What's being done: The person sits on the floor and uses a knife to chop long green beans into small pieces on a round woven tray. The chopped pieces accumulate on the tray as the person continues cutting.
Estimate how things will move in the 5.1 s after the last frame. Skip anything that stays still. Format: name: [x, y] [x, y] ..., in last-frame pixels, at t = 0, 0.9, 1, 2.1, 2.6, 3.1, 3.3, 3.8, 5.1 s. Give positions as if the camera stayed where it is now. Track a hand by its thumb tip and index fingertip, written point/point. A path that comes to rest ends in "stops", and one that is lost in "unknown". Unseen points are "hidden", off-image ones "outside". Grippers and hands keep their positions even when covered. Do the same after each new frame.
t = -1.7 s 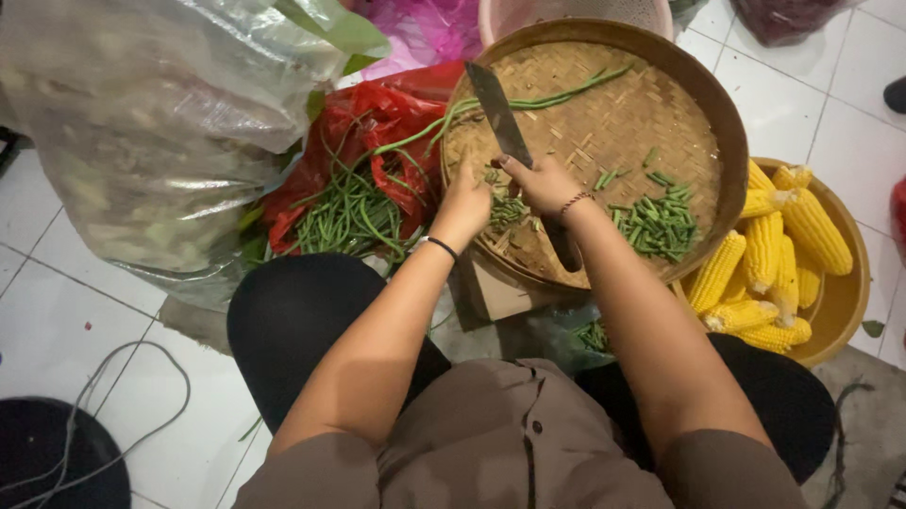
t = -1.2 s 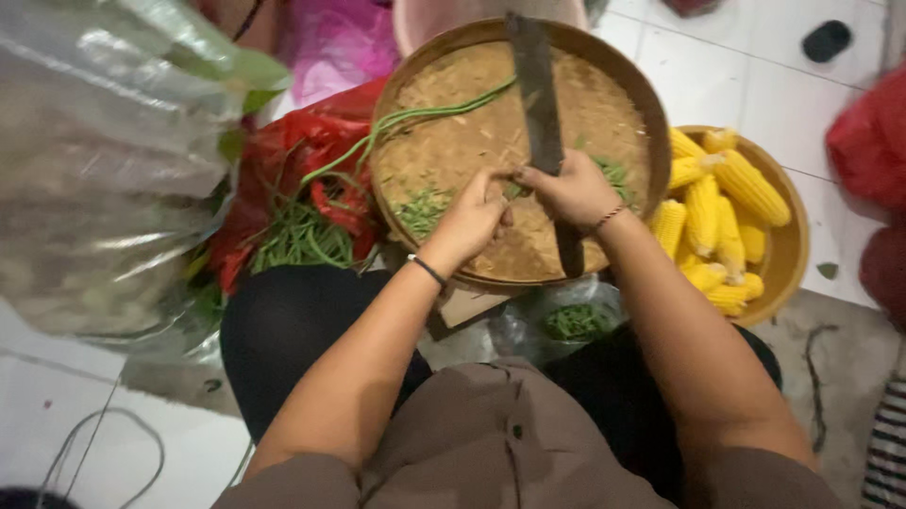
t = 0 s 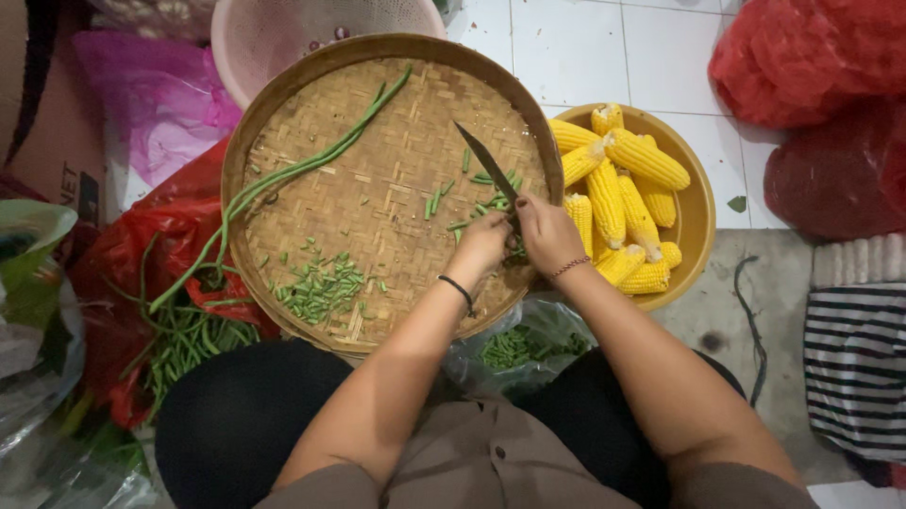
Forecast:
large dark knife: [507, 188] [550, 177] [524, 191] [536, 190] [513, 197] [493, 208] [485, 206] [530, 197] [524, 200]
bunch of long green beans: [498, 238] [466, 311] [468, 308] [477, 299] stops
left hand: [508, 224]/[517, 227] [510, 230]/[519, 239] [507, 228]/[515, 237] [514, 230]/[521, 238] [504, 228]/[513, 234] [507, 235]/[518, 238] [509, 234]/[514, 245] [507, 239]/[499, 204] [505, 232]/[498, 204]
right hand: [521, 200]/[516, 202] [538, 196]/[533, 198] [538, 200]/[535, 218] [521, 215]/[522, 210] [530, 209]/[516, 204] [516, 223]/[514, 221] [509, 218]/[512, 221] stops

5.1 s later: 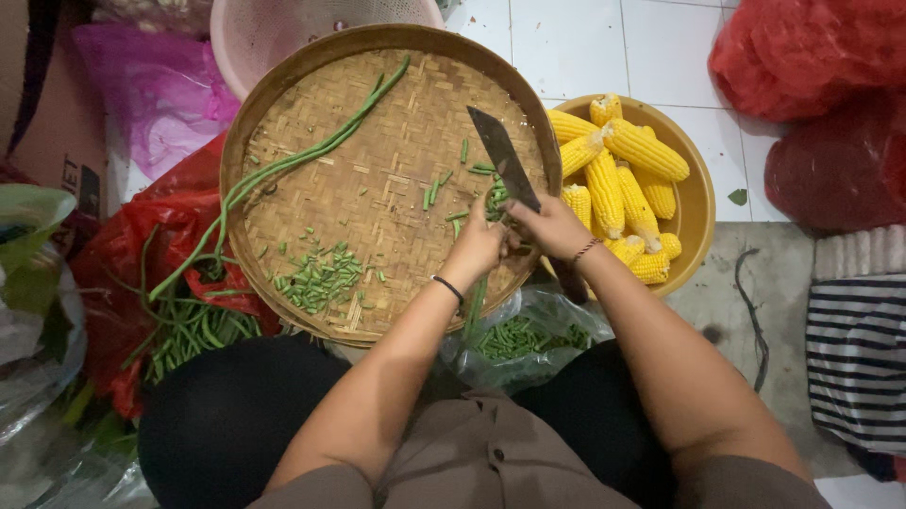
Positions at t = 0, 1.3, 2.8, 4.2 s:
large dark knife: [522, 192] [488, 191] [473, 194] [489, 185]
bunch of long green beans: [478, 294] [467, 303] [459, 300] [457, 272]
left hand: [504, 224]/[497, 197] [507, 229]/[515, 233] [492, 228]/[501, 234] [480, 218]/[489, 217]
right hand: [513, 206]/[515, 214] [510, 204]/[507, 205] [496, 213]/[496, 213] [508, 199]/[496, 197]

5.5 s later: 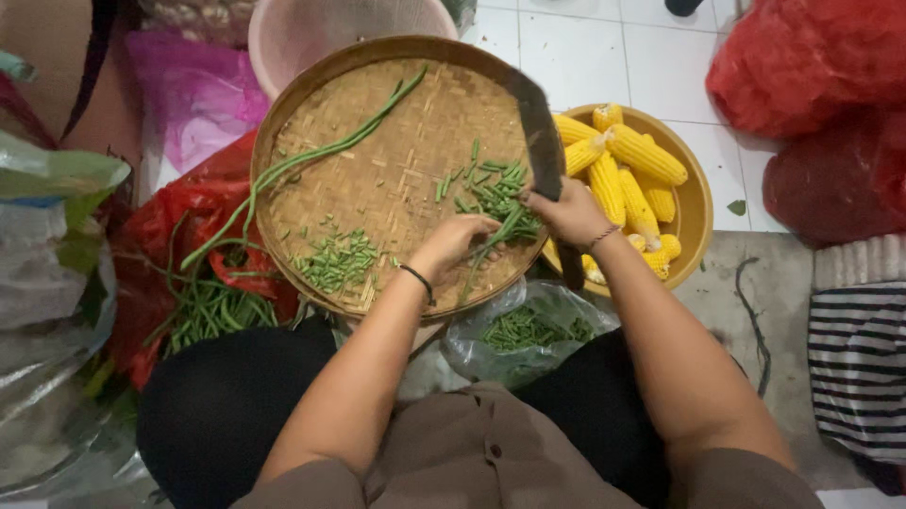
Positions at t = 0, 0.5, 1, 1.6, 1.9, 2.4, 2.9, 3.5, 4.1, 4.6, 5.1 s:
large dark knife: [546, 170] [549, 173] [515, 194] [524, 187] [493, 196] [500, 192] [506, 191] [514, 192] [477, 201] [471, 195] [480, 172]
bunch of long green beans: [484, 252] [490, 242] [489, 244] [487, 240] [483, 237] [478, 250] [489, 242] [486, 237] [479, 232] [477, 233] [429, 230]
left hand: [483, 228]/[499, 231] [485, 241]/[491, 243] [488, 237]/[494, 238] [488, 234]/[495, 235] [483, 228]/[490, 228] [485, 243]/[493, 246] [490, 239]/[498, 239] [485, 230]/[488, 223] [481, 221]/[485, 217] [479, 222]/[485, 216] [392, 235]/[394, 235]
right hand: [525, 201]/[531, 203] [534, 192]/[529, 193] [530, 200]/[523, 218] [534, 192]/[530, 213] [512, 209]/[502, 203] [516, 205]/[506, 199] [518, 198]/[508, 205] [529, 204]/[517, 195] [495, 217]/[489, 205] [488, 210]/[489, 206] [496, 183]/[500, 208]

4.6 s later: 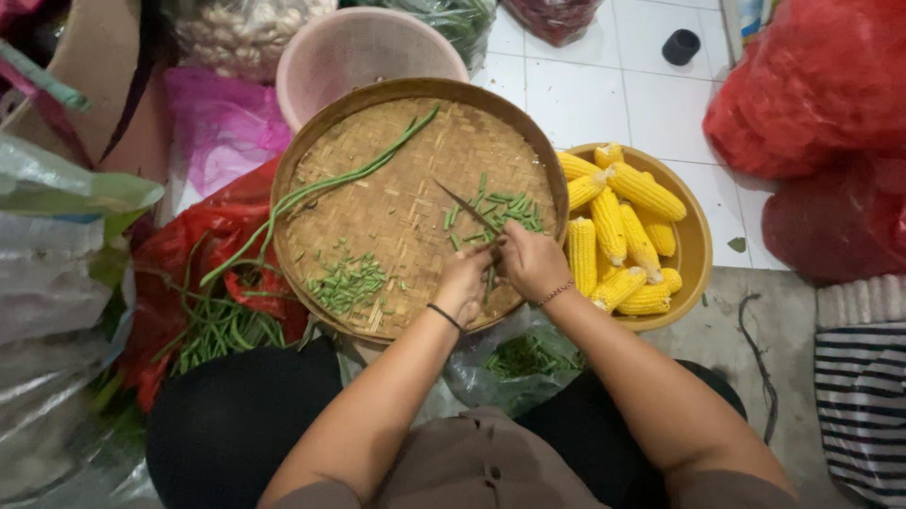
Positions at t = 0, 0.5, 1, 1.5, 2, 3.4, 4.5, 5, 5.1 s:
large dark knife: [488, 225] [496, 203] [464, 215] [463, 221] [504, 210] [490, 214] [463, 220] [558, 202] [560, 202]
bunch of long green beans: [491, 262] [445, 256] [397, 251] [471, 242] [491, 249] [480, 252] hidden hidden hidden
left hand: [493, 250]/[499, 245] [410, 260]/[412, 259] [391, 255]/[404, 253] [470, 246]/[478, 244] [487, 251]/[497, 246] [482, 258]/[486, 255] [423, 264]/[424, 263] [366, 194]/[363, 182] [357, 184]/[357, 179]
right hand: [504, 239]/[505, 236] [511, 215]/[514, 238] [481, 228]/[478, 238] [480, 232]/[475, 234] [516, 213]/[513, 231] [508, 230]/[500, 216] [489, 232]/[492, 240] [575, 222]/[572, 236] [577, 223]/[574, 231]

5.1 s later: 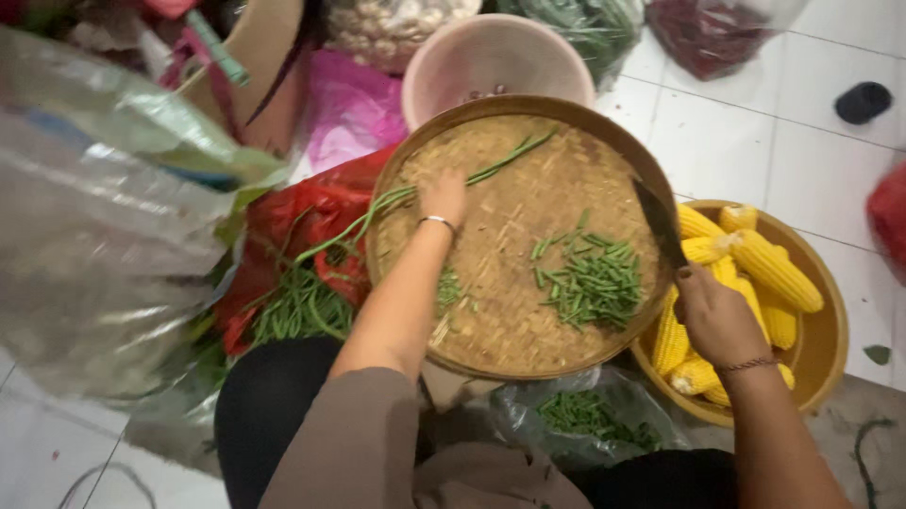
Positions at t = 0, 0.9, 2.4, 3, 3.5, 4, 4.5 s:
large dark knife: [670, 247] [574, 230] [470, 299] [465, 271] [441, 271] [425, 245] [434, 250]
pair of long green beans: [413, 191] [446, 296] [420, 326] [383, 386] [400, 371] [391, 384] [388, 384]
left hand: [457, 187]/[456, 183] [466, 254]/[469, 216] [369, 214]/[383, 214] [451, 276]/[466, 273] [448, 288]/[464, 283] [443, 275]/[450, 268] [436, 266]/[438, 256]
right hand: [686, 273]/[677, 281] [561, 236]/[534, 240] [461, 328]/[453, 317] [478, 283]/[470, 285] [457, 285]/[445, 269] [440, 258]/[442, 259] [429, 244]/[435, 251]

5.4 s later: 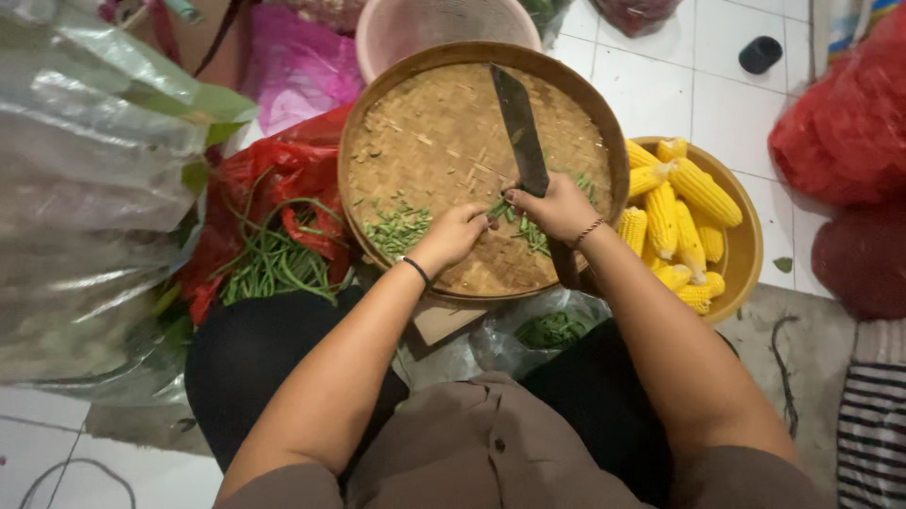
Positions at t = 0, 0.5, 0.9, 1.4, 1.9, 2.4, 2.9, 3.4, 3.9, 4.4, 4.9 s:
large dark knife: [534, 173] [570, 192] [578, 197] [605, 214] [620, 197] [580, 199] [566, 198] [606, 208] [583, 203] [567, 203] [594, 214]
pair of long green beans: [488, 215] [504, 281] [524, 294] [526, 300] [527, 294] [532, 290] [523, 298] [541, 281] [519, 295] stops
left hand: [488, 218]/[495, 224] [550, 225]/[551, 233] [574, 233]/[580, 236] [579, 239]/[575, 217] [571, 238]/[576, 245] [568, 233]/[576, 240] [571, 239]/[576, 249] [575, 238]/[579, 237] [560, 235]/[562, 246] [564, 238]/[571, 240] [570, 242]/[563, 214]
right hand: [510, 194]/[510, 195] [590, 205]/[575, 203] [598, 215]/[590, 208] [595, 221]/[587, 222] [609, 206]/[602, 204] [595, 213]/[585, 201] [586, 211]/[580, 212] [586, 223]/[585, 221] [599, 215]/[585, 203] [586, 221]/[578, 211] [582, 221]/[580, 221]

